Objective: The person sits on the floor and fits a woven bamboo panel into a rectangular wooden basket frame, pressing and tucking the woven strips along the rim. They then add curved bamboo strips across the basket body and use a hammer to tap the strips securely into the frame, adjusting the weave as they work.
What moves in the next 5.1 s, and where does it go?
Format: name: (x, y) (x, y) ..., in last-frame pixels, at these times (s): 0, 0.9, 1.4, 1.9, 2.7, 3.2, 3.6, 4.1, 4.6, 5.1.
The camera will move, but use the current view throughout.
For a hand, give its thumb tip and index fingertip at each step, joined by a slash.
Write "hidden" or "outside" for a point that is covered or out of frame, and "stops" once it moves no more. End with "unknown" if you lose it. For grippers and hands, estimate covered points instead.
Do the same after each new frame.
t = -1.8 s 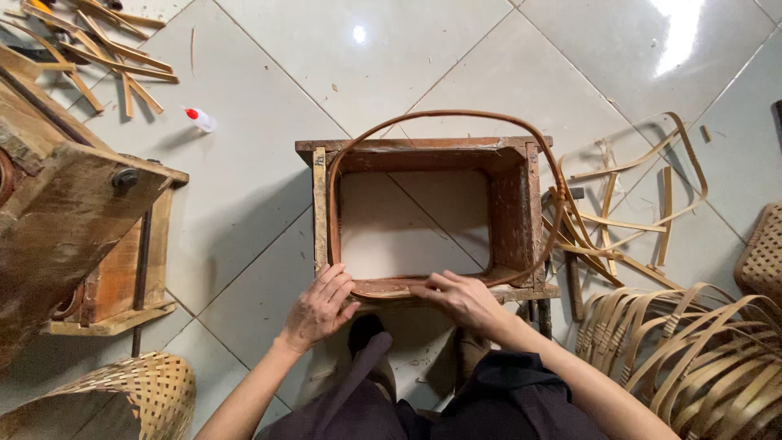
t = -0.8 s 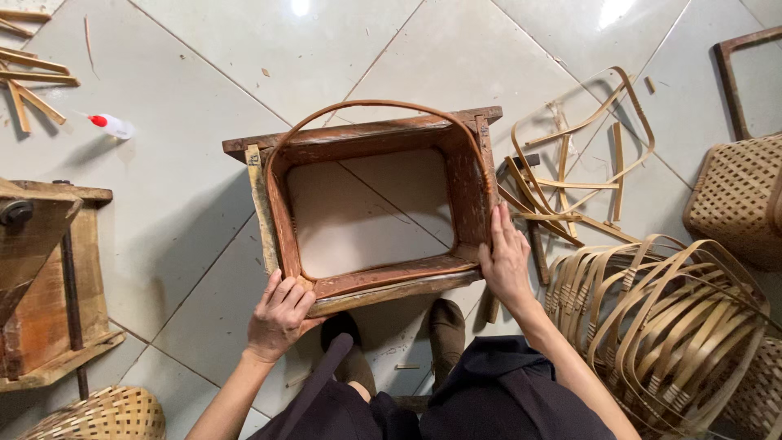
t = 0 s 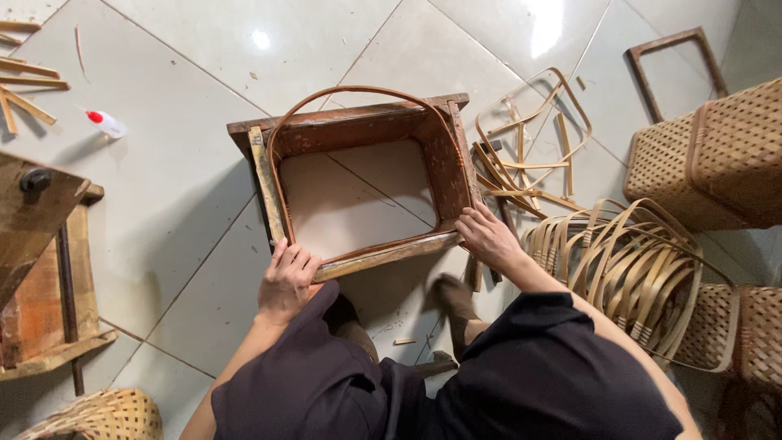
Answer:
reddish-brown rattan rim hoop: (369, 181) (369, 188) (376, 204) (378, 207) (370, 213) (366, 210) (365, 205) (381, 204) (376, 212) (364, 223)
left hand: (330, 280)/(314, 263) (334, 304)/(318, 277) (280, 192)/(263, 190) (280, 190)/(257, 195) (370, 172)/(363, 166) (368, 165)/(360, 161) (366, 160)/(360, 152) (374, 164)/(368, 124) (383, 166)/(360, 136) (375, 167)/(353, 142)
right hand: (462, 249)/(459, 224) (397, 137)/(372, 115) (384, 146)/(361, 132) (387, 165)/(364, 149) (449, 159)/(457, 117) (458, 169)/(461, 123) (489, 250)/(461, 226) (364, 290)/(350, 277) (327, 314)/(306, 293) (363, 288)/(361, 284)

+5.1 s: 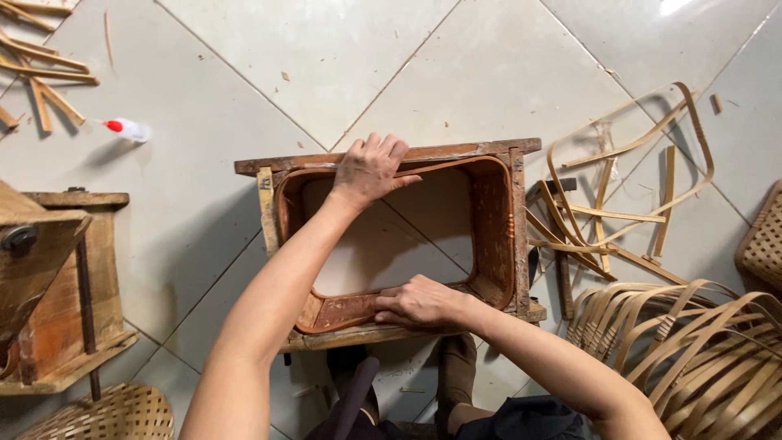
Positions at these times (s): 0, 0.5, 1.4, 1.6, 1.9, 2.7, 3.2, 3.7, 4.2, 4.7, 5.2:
reddish-brown rattan rim hoop: (393, 244) (386, 244) (391, 244) (404, 241) (407, 243) (441, 183) (422, 231) (398, 241) stops
woven bamboo panel loop: (104, 416) (104, 416) (104, 416) (104, 416) (104, 416) outside outside (415, 178) (422, 199) (413, 248) (409, 245)
left hand: (417, 181)/(395, 151) (409, 295)/(409, 267) (407, 342)/(410, 307) (315, 222)/(286, 188) (292, 210)/(284, 177) (179, 354)/(122, 369) outside (510, 312)/(497, 274) (353, 224)/(372, 226) (392, 223)/(403, 170) (394, 205)/(396, 189)
right hand: (378, 321)/(378, 311) (466, 319)/(454, 298) (437, 241)/(421, 218) (403, 181)/(392, 166) (401, 182)/(395, 173) (459, 157)/(461, 134) (453, 182)/(444, 153) (473, 107)/(461, 57) (501, 105)/(476, 87) (427, 196)/(420, 179) (433, 219)/(428, 203)

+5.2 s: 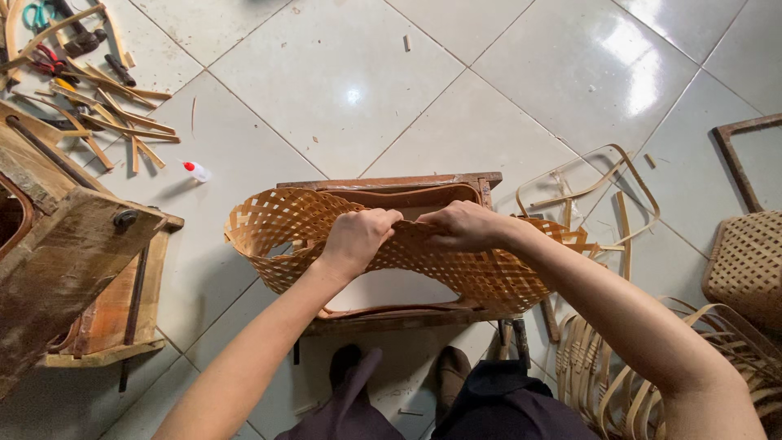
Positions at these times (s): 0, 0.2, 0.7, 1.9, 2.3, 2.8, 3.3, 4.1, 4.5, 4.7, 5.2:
woven bamboo panel loop: (403, 244) (404, 240) (349, 257) (397, 263) (400, 260) (399, 262) (397, 265) (397, 266) stops
left hand: (393, 232)/(395, 218) (389, 241)/(392, 207) (110, 292)/(134, 246) (349, 273)/(313, 243) (371, 256)/(376, 249) (379, 264)/(381, 258) (395, 264)/(396, 259) (312, 222)/(312, 188) (326, 227)/(321, 183) (378, 312)/(378, 296) (304, 383)/(301, 331)
right hand: (426, 244)/(422, 233) (423, 233)/(412, 224) (371, 254)/(355, 242) (385, 262)/(387, 258) (390, 265)/(385, 243) (480, 270)/(488, 246) (469, 259)/(473, 237) (464, 219)/(468, 177) (466, 211)/(469, 173) (416, 284)/(410, 262) (401, 322)/(390, 320)

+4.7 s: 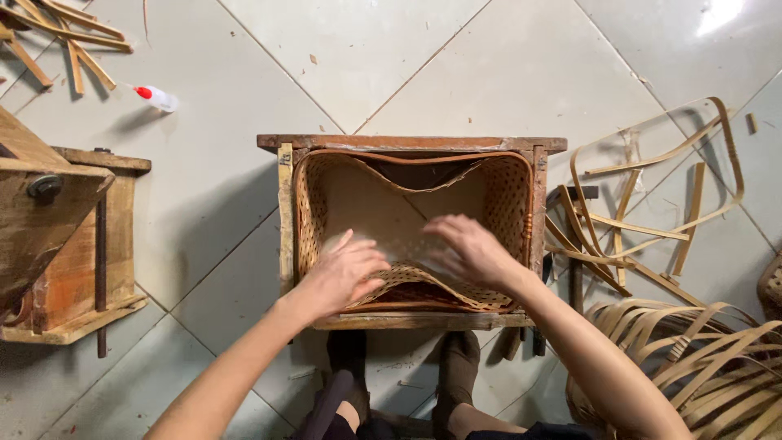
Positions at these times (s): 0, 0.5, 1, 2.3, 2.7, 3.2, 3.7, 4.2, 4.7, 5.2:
woven bamboo panel loop: (412, 232) (415, 232) (396, 235) (413, 237) (416, 237) (409, 239) (403, 239) stops
left hand: (383, 280)/(384, 261) (302, 345)/(299, 290) (406, 300)/(410, 282) (442, 182)/(435, 131) (442, 186)/(437, 131) (318, 348)/(353, 270) (274, 353)/(292, 294) (273, 354)/(281, 294) (274, 320)/(282, 298) (282, 322)/(270, 301)
right hand: (429, 253)/(424, 225) (408, 294)/(395, 287) (464, 282)/(452, 241) (396, 205)/(394, 202) (329, 354)/(316, 287) (384, 311)/(370, 297) (379, 298)/(373, 295) (380, 296)/(373, 292) (381, 290)/(375, 282) (379, 298)/(376, 293)

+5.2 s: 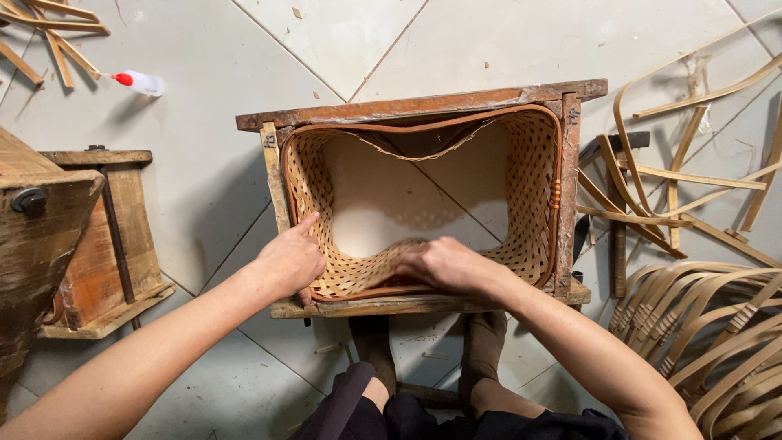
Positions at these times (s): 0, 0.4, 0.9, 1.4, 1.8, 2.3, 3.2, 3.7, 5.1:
woven bamboo panel loop: (420, 207) (418, 210) (428, 210) (423, 211) (409, 216) (402, 215) (405, 211) stops
left hand: (306, 299)/(292, 280) (382, 244)/(397, 196) (452, 152)/(433, 88) (444, 138)/(431, 91) (428, 144)/(420, 95) (446, 223)/(444, 175) (418, 262)/(438, 253) (429, 157)/(427, 82) (433, 315)/(434, 236)
right hand: (400, 272)/(397, 265) (420, 244)/(411, 230) (446, 133)/(444, 114) (437, 131)/(436, 118) (381, 179)/(371, 164) (423, 207)/(428, 202) (515, 290)/(524, 269) (389, 187)/(383, 173) (401, 261)/(388, 249)

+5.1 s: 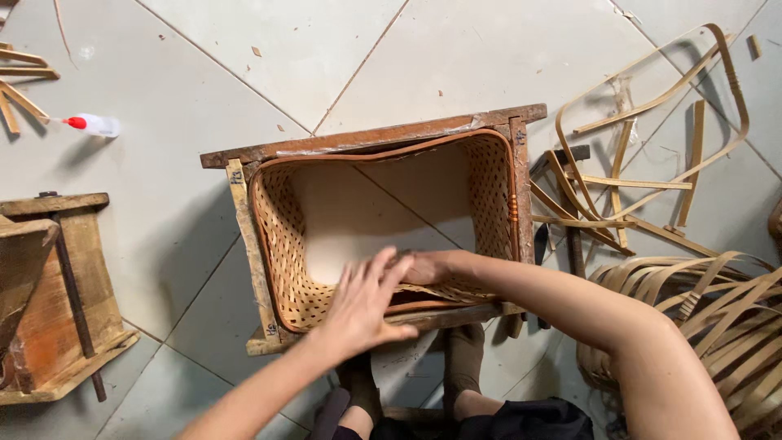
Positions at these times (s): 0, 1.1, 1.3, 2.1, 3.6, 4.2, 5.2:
pale rectangular bamboo hoop: (651, 122) (651, 122) (646, 127) (462, 177) (394, 210) stops
left hand: (413, 332)/(407, 254) (394, 335)/(401, 286) (395, 315)/(395, 255) (450, 273)/(475, 259) (414, 269)/(416, 263) (381, 180)/(379, 159) (379, 165)/(382, 175)
right hand: (377, 281)/(363, 270) (568, 136)/(567, 129) (565, 171)/(572, 168) (664, 154)/(653, 103) (500, 161)/(486, 145) (493, 207)/(483, 169) (479, 242)/(465, 191)

